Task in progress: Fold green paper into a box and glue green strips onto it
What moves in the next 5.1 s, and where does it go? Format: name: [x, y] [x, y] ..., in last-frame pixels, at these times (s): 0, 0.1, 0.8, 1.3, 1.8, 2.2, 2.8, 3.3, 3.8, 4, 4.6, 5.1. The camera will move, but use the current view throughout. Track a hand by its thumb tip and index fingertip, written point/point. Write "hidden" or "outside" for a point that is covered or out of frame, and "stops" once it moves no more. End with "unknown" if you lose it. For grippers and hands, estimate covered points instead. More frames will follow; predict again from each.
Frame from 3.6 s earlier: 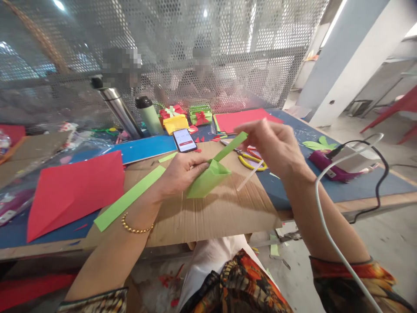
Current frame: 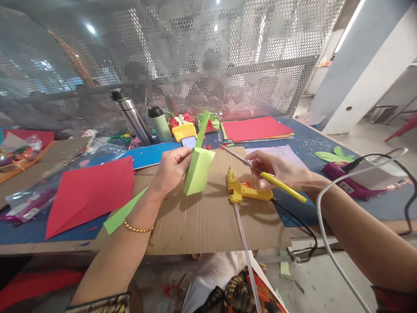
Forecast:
folded green paper box: [199, 171] [201, 175] [209, 185] [209, 185] [208, 185] [208, 180] [199, 169] [201, 167] [202, 169] [203, 173] [205, 177] [205, 177]
narrow green paper strip: [203, 130] [210, 135] [225, 145] [224, 145] [222, 144] [214, 153] stops
yellow hot glue gun: [242, 190] [242, 190] [242, 190] [242, 190] [242, 190] [242, 190] [236, 188] [245, 157] [247, 162] [248, 165] stops
red and yellow scissors: hidden [259, 171] [251, 177] [250, 177] [247, 177] [255, 160] [248, 156] stops
left hand: [203, 154]/[197, 165] [209, 158]/[201, 169] [214, 167]/[210, 177] [216, 167]/[205, 179] [214, 167]/[203, 179] [213, 164]/[208, 176] [203, 154]/[203, 162] [203, 155]/[207, 159] [204, 157]/[208, 159] [207, 158]/[210, 163] [210, 163]/[213, 167] [210, 163]/[214, 167]

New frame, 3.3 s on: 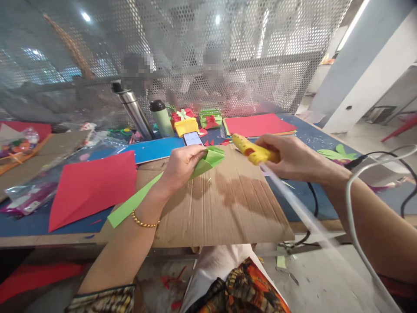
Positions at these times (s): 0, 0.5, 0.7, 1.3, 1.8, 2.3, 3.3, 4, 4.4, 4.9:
folded green paper box: [207, 162] [208, 164] [208, 167] [211, 172] stops
yellow hot glue gun: [253, 151] [258, 156] [260, 158] stops
left hand: [209, 150]/[212, 154] [210, 151]/[213, 154] [213, 153]/[214, 158] [217, 157]/[218, 162] stops

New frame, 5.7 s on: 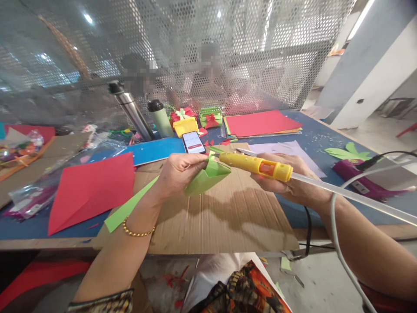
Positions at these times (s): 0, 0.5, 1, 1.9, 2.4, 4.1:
yellow hot glue gun: [257, 166] [255, 168] [255, 168] [256, 167] [260, 165] [276, 145]
right hand: [249, 176]/[263, 179] [248, 176]/[265, 180] [249, 176]/[264, 180] [249, 175]/[265, 181] [249, 176]/[267, 181] [270, 155]/[281, 159]

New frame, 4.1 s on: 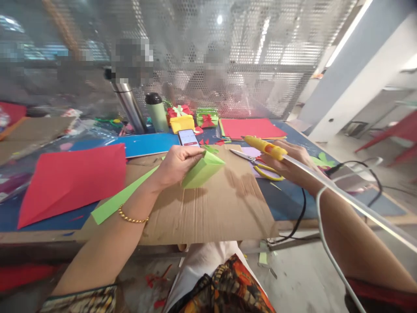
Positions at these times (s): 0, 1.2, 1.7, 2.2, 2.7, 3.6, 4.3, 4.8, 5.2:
folded green paper box: [203, 170] [207, 179] [208, 179] [207, 177] [208, 173] [209, 176] [211, 181] [210, 184] [208, 185]
yellow hot glue gun: [266, 149] [279, 154] [271, 159] [268, 148] [272, 161] [277, 160] stops
left hand: [212, 156]/[212, 161] [220, 166]/[218, 169] [221, 166]/[219, 171] [219, 165]/[218, 168] [218, 163]/[218, 164] [215, 162]/[218, 168] [213, 165]/[217, 167] [216, 168]/[217, 168] [218, 169]/[216, 169]
right hand: [261, 157]/[269, 162] [284, 162]/[282, 155] [269, 167]/[275, 162] [266, 158]/[267, 149] [274, 156]/[272, 149] [223, 167]/[219, 169] [225, 170]/[222, 172] [225, 169]/[227, 168] [226, 168]/[228, 165]

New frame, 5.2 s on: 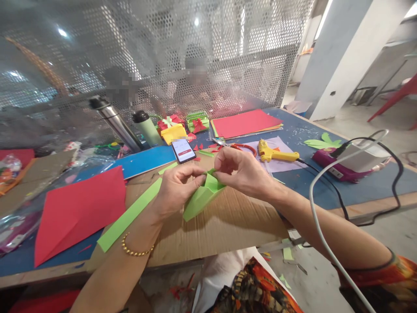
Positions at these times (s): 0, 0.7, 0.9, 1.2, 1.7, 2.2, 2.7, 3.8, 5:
left hand: [210, 176]/[209, 177] [208, 174]/[208, 175] [208, 173]/[206, 173] [208, 174]/[207, 173] [209, 174]/[209, 174] [208, 179]/[212, 180] [208, 178]/[211, 182] [212, 183]/[211, 187] [210, 180]/[208, 182]
right hand: [218, 175]/[219, 171] [218, 170]/[217, 175] [214, 168]/[209, 175] [214, 169]/[209, 176] [219, 170]/[207, 179] [214, 174]/[217, 178] [216, 162]/[224, 177] [221, 180]/[224, 187] [213, 183]/[219, 189]

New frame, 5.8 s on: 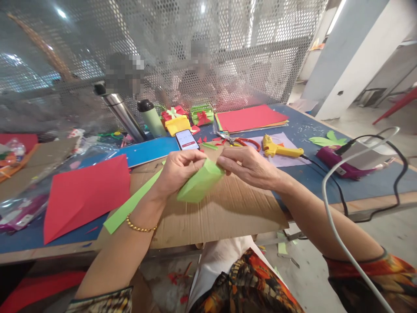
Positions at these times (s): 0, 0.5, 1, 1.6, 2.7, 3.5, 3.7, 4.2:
folded green paper box: [200, 181] [197, 177] [194, 156] [211, 143] [206, 151] [207, 154] [207, 151] [211, 156]
left hand: [213, 161]/[209, 166] [208, 159]/[203, 158] [186, 146]/[186, 143] [190, 137]/[196, 136] [208, 152]/[200, 143] [204, 151]/[201, 154] [204, 154]/[202, 146] [210, 161]/[206, 159]
right hand: [217, 158]/[226, 173] [204, 173]/[197, 165] [201, 193]/[204, 142] [214, 160]/[206, 149] [216, 143]/[228, 155] [218, 146]/[227, 155] [218, 146]/[225, 153] [220, 153]/[222, 156]

